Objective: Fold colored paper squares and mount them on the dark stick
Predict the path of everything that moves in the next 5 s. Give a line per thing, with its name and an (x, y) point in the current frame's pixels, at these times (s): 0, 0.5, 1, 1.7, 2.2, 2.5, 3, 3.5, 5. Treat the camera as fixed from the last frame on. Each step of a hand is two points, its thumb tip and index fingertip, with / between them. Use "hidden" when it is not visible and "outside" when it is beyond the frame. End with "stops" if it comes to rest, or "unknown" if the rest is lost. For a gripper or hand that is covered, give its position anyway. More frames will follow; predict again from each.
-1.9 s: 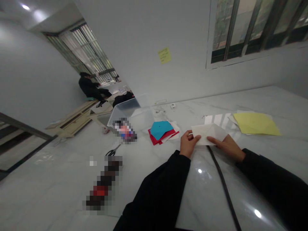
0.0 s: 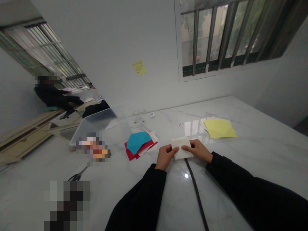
folded white paper square: (182, 148) (182, 149) (181, 151) (182, 148) (180, 147) (180, 146) (177, 146) (174, 144) (177, 148)
left hand: (179, 147)/(179, 148) (173, 143)/(175, 145) (172, 144)/(170, 147) (181, 150)/(182, 147) (179, 148)/(179, 145) (179, 148)/(179, 146) (177, 146)/(177, 144) (173, 144)/(174, 142) (177, 147)/(178, 145)
right hand: (182, 147)/(181, 148) (181, 148)/(181, 150) (181, 150)/(180, 151) (181, 148)/(181, 149) (182, 146)/(179, 148) (182, 146)/(180, 147) (185, 132)/(184, 131) (180, 125)/(179, 126) (194, 138)/(194, 136)

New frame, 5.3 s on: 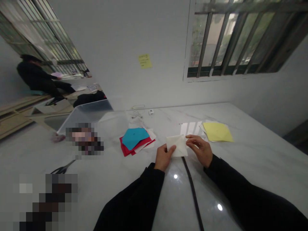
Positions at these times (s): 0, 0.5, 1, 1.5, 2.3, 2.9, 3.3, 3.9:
folded white paper square: (177, 146) (177, 145) (178, 148) (180, 148) (182, 149) (182, 151) (182, 151) (194, 139)
left hand: (177, 146)/(177, 144) (179, 146)/(179, 144) (180, 148)/(180, 146) (180, 148)/(180, 146) (181, 149)/(181, 150) (181, 149)/(181, 149) (181, 150)/(182, 148) (183, 153)/(180, 144)
right hand: (188, 143)/(187, 143) (180, 148)/(179, 148) (180, 150)/(180, 151) (181, 149)/(180, 150) (182, 149)/(183, 141) (181, 149)/(183, 147) (182, 150)/(181, 146) (195, 139)/(193, 138)

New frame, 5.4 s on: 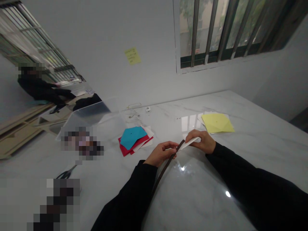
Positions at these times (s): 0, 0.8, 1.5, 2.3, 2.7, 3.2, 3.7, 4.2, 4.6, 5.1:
folded white paper square: (190, 142) (188, 143) (190, 145) (189, 149) (189, 147) (189, 145) (189, 141) (189, 139) (189, 139) (178, 133)
long dark stick: (162, 173) (161, 175) (161, 180) (161, 186) (161, 184) (164, 187) (168, 187) (170, 187) (170, 189) (172, 183)
left hand: (177, 151)/(179, 147) (178, 151)/(179, 148) (177, 154)/(179, 149) (179, 159)/(179, 154) (178, 160)/(181, 153) (180, 160)/(182, 153) (181, 158)/(183, 150) (182, 156)/(183, 148) (182, 157)/(183, 149) (175, 148)/(175, 142)
right hand: (187, 143)/(186, 143) (187, 144)/(186, 143) (187, 146)/(187, 145) (187, 150)/(186, 149) (189, 147)/(187, 147) (188, 145)/(188, 146) (189, 140)/(188, 142) (188, 139)/(186, 139) (188, 139)/(186, 139) (190, 135)/(191, 125)

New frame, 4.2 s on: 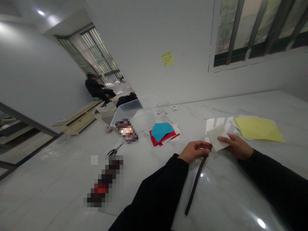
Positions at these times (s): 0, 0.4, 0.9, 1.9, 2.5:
folded white paper square: (218, 138) (219, 138) (208, 130) stops
long dark stick: (197, 178) (197, 180) (199, 174) (198, 173) (195, 172)
left hand: (212, 153)/(211, 146) (212, 153)/(212, 147) (205, 144)/(203, 139) (204, 142)/(202, 138) (203, 140)/(201, 136)
right hand: (218, 137)/(216, 138) (218, 138)/(215, 138) (221, 133)/(221, 125) (218, 137)/(216, 141) (220, 131)/(219, 139)

